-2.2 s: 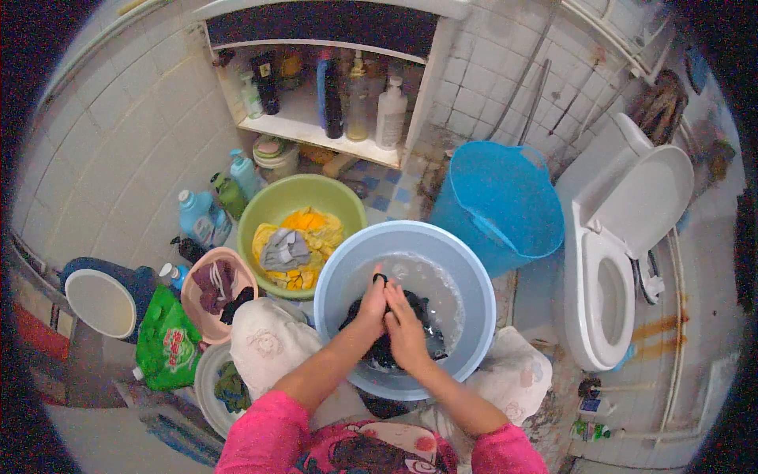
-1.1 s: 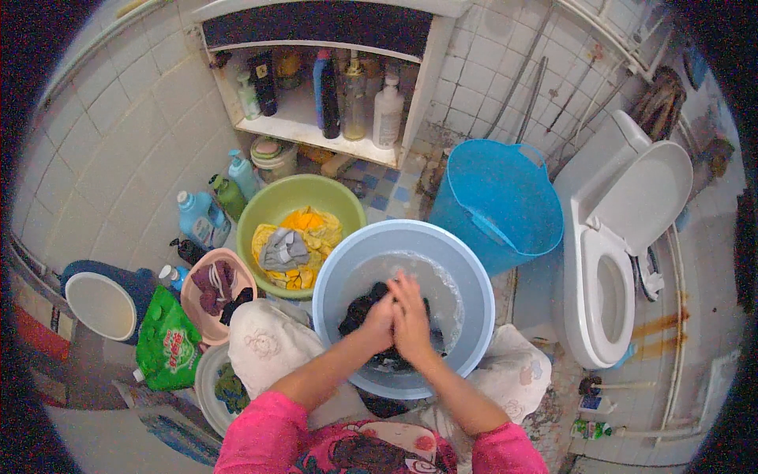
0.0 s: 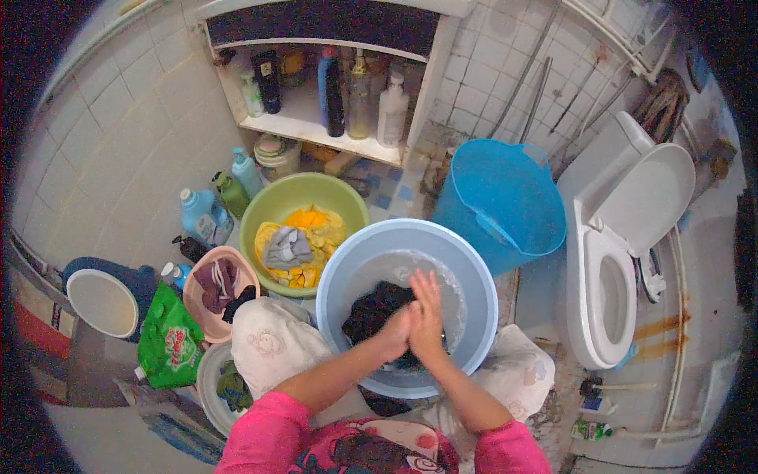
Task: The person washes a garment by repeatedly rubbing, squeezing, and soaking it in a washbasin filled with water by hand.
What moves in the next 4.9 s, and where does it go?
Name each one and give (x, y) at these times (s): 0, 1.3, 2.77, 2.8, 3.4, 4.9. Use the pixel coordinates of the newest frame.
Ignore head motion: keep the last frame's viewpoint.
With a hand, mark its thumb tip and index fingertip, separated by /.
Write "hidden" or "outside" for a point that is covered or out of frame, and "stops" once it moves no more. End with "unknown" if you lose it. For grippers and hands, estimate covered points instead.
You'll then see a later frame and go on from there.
black garment: (384, 320) (424, 305) (406, 331) (408, 331) (415, 322) (402, 334)
left hand: (410, 297)/(427, 294) (429, 320)/(407, 273) (406, 299)/(412, 288) (410, 301)/(415, 297) (398, 292)/(411, 293) (400, 288)/(411, 293)
right hand: (415, 300)/(411, 279) (446, 282)/(449, 263) (412, 310)/(411, 285) (420, 304)/(421, 280) (423, 290)/(426, 283) (413, 300)/(413, 281)

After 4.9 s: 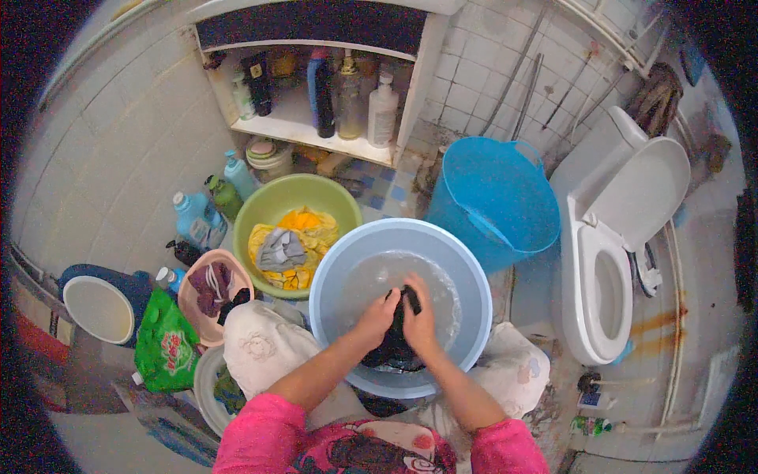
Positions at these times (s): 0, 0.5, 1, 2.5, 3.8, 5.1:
black garment: (396, 334) (400, 332) (400, 331) (391, 324) stops
left hand: (392, 289)/(404, 293) (398, 291)/(407, 296) (394, 296)/(402, 298) (384, 329)/(383, 295) (374, 306)/(385, 286) (410, 322)/(409, 291)
right hand: (406, 300)/(406, 282) (416, 288)/(413, 280) (414, 287)/(413, 279) (399, 320)/(400, 297) (418, 313)/(419, 296) (422, 316)/(419, 288)

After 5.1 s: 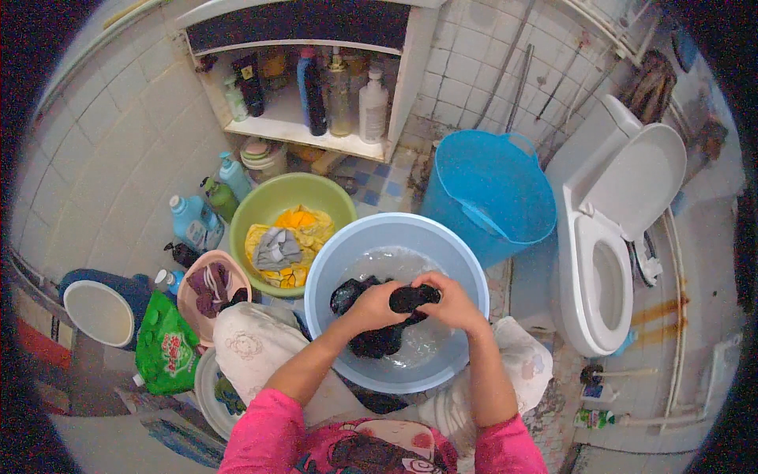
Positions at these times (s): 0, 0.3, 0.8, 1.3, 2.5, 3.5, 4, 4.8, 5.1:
black garment: (385, 318) (390, 318) (381, 322) (378, 330) (374, 324) (394, 304) (383, 320) (401, 322) (382, 329)
left hand: (408, 316)/(406, 285) (401, 304)/(391, 278) (383, 276)/(383, 271) (374, 286)/(384, 291) (365, 284)/(380, 288) (382, 275)/(378, 276) (375, 284)/(380, 283) (397, 304)/(396, 297) (383, 290)/(389, 296)
right hand: (419, 310)/(416, 282) (409, 312)/(406, 290) (399, 309)/(390, 278) (389, 304)/(390, 288) (390, 299)/(389, 297) (409, 293)/(412, 278) (393, 299)/(394, 288) (412, 286)/(416, 287) (389, 300)/(395, 295)

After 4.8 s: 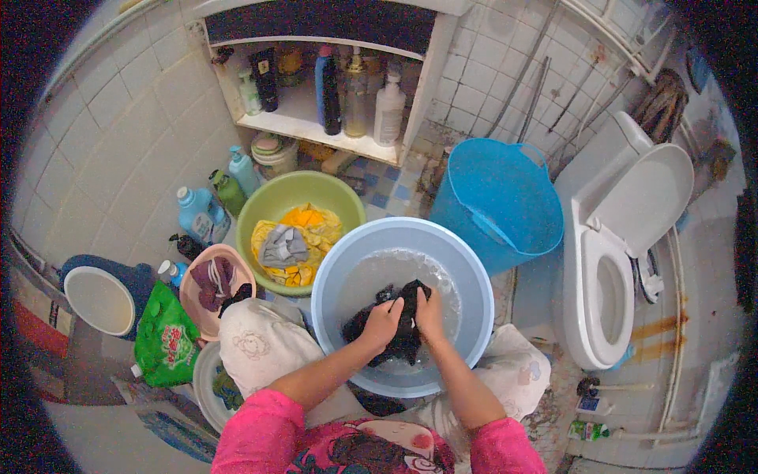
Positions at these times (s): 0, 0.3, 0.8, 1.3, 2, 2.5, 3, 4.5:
black garment: (400, 326) (381, 333) (387, 330) (396, 326) (394, 322) (379, 320) (384, 321) (389, 326)
left hand: (397, 308)/(396, 301) (383, 293)/(389, 300) (389, 295)/(391, 302) (397, 300)/(400, 308) (397, 295)/(393, 297) (388, 302)/(385, 275) (392, 298)/(391, 272) (407, 320)/(404, 272)
right hand: (412, 290)/(415, 291) (389, 304)/(395, 299) (397, 303)/(396, 288) (413, 293)/(407, 283) (419, 280)/(418, 281) (403, 325)/(402, 313) (405, 309)/(404, 277) (415, 288)/(412, 285)

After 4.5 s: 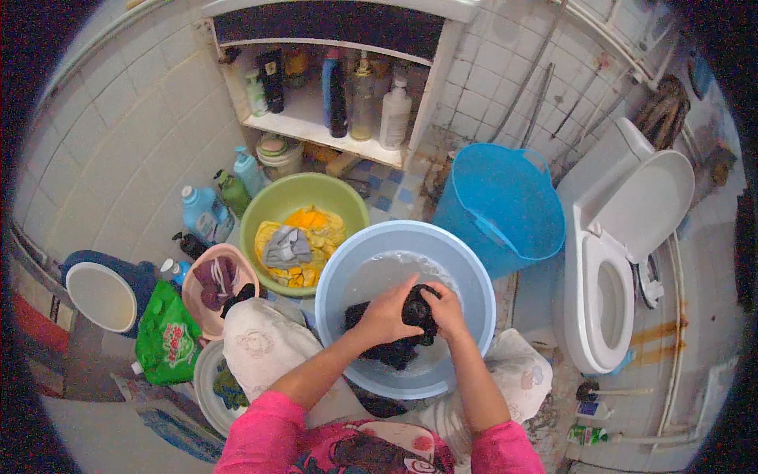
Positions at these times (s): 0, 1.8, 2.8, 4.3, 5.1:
left hand: (415, 323)/(413, 276) (410, 311)/(413, 309) (405, 323)/(407, 303) (398, 301)/(412, 302) (405, 306)/(416, 304)

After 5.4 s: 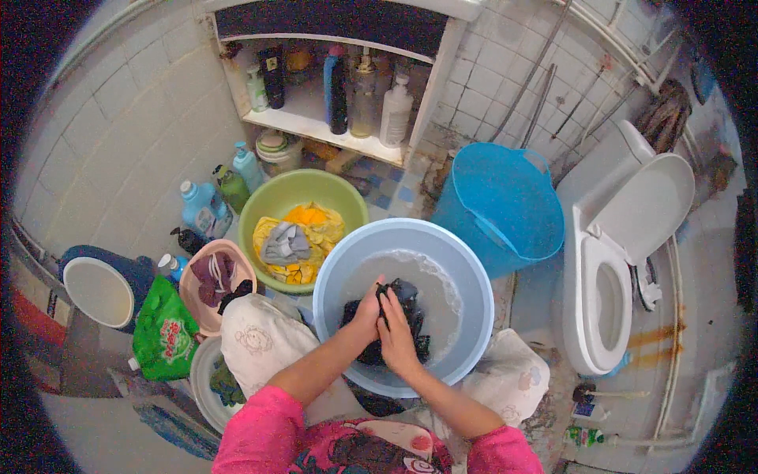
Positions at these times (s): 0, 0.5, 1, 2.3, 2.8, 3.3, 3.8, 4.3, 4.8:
black garment: (386, 322) (386, 323) (425, 317) (411, 327) stops
left hand: (383, 283)/(400, 287) (387, 290)/(398, 291) (417, 343)/(410, 315) (413, 316)/(419, 304) (412, 309)/(420, 302) (410, 307)/(420, 302) (409, 308)/(418, 302) stops
right hand: (383, 319)/(383, 298) (383, 321)/(383, 296) (476, 275)/(470, 269) (434, 286)/(433, 276) (426, 293)/(423, 284) (419, 298)/(422, 285) (422, 297)/(418, 289) (420, 299)/(417, 291) (423, 297)/(425, 284)

